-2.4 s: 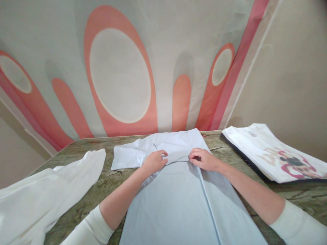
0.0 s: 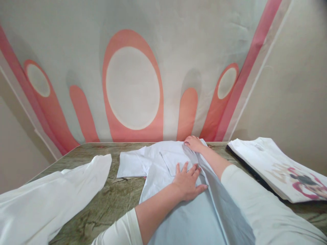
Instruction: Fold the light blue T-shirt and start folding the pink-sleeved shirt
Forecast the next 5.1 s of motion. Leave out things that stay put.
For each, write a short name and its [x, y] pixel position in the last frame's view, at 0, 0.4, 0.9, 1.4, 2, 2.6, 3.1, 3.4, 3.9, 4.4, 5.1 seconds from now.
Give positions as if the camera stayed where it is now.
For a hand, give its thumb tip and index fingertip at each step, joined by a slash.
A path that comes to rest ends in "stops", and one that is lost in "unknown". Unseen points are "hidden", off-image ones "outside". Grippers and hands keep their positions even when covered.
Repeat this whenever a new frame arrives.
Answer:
light blue T-shirt: [184, 201] [183, 203] [183, 191] [183, 192] [184, 192] [185, 192] [184, 198] [183, 198] [184, 199] [190, 202] [194, 216]
right hand: [186, 144]/[184, 144] [184, 145]/[184, 145] [185, 144]/[184, 144] [186, 142]/[186, 142] [188, 148]/[189, 142] [208, 176]/[202, 165] [195, 175]/[192, 175] [192, 178]/[187, 177] [215, 192]/[204, 185] [223, 215]/[211, 193] outside

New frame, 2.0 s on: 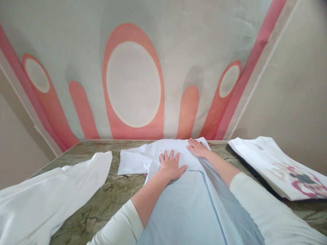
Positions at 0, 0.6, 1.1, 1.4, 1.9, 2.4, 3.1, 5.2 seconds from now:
light blue T-shirt: [184, 189] [185, 189] [184, 195] [183, 196] [184, 196] [190, 199] [194, 212] [178, 197]
right hand: [188, 146]/[189, 141] [208, 174]/[202, 163] [195, 173]/[192, 172] [192, 176]/[187, 175] [215, 190]/[204, 182] [223, 211]/[211, 190] outside [164, 165]/[166, 156]

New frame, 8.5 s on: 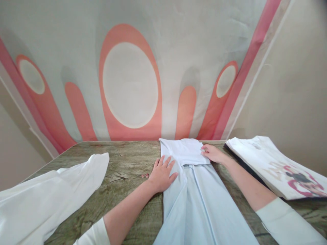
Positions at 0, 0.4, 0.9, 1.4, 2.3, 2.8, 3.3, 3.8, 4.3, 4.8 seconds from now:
light blue T-shirt: [192, 182] [192, 182] [194, 185] [197, 202] [204, 215] [205, 216] [205, 213] [204, 217] [191, 198] [181, 205]
left hand: [178, 174]/[176, 162] [182, 182]/[186, 175] [181, 194]/[184, 196] outside/[177, 222] [182, 221]/[183, 207] [181, 231]/[178, 200] outside/[190, 221] [167, 211]/[167, 184] [132, 213]/[140, 202] [110, 236]/[127, 214]
right hand: [202, 153]/[201, 150] [201, 145]/[201, 143] [202, 147]/[201, 142] [191, 183]/[186, 170] [199, 180]/[193, 174] [196, 188]/[191, 182] [196, 185]/[193, 169] [202, 189]/[206, 174] [195, 170]/[206, 163] [190, 170]/[204, 164]

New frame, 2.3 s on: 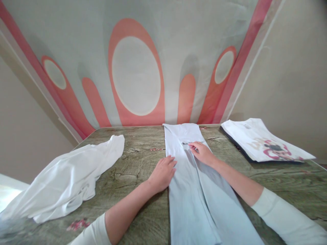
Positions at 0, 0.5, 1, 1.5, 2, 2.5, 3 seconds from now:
light blue T-shirt: [193, 169] [194, 170] [194, 168] [194, 172] [187, 164] [178, 164] [165, 172]
left hand: [177, 170]/[179, 164] [177, 176]/[176, 162] [183, 190]/[183, 171] [168, 167]/[169, 153] [145, 166]/[150, 162] [134, 175]/[142, 167] [116, 172]/[122, 171]
right hand: [192, 149]/[188, 146] [189, 154]/[186, 151] [190, 154]/[189, 144] [194, 156]/[199, 147] [191, 144]/[200, 140] [186, 145]/[198, 141] [184, 142]/[192, 148]

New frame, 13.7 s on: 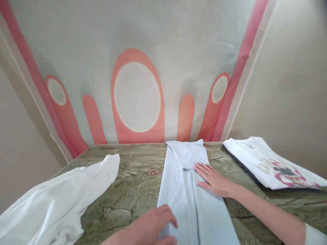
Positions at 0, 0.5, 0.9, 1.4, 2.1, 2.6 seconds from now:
light blue T-shirt: [189, 187] [191, 186] [186, 180] [182, 178] stops
left hand: [177, 235]/[182, 220] [180, 202]/[178, 183] [169, 154]/[170, 152] [172, 153]/[169, 149] stops
right hand: [200, 184]/[194, 168] [203, 179]/[196, 171] [185, 147]/[183, 146] [165, 147]/[165, 145] [168, 142]/[170, 142] [168, 139]/[169, 140]

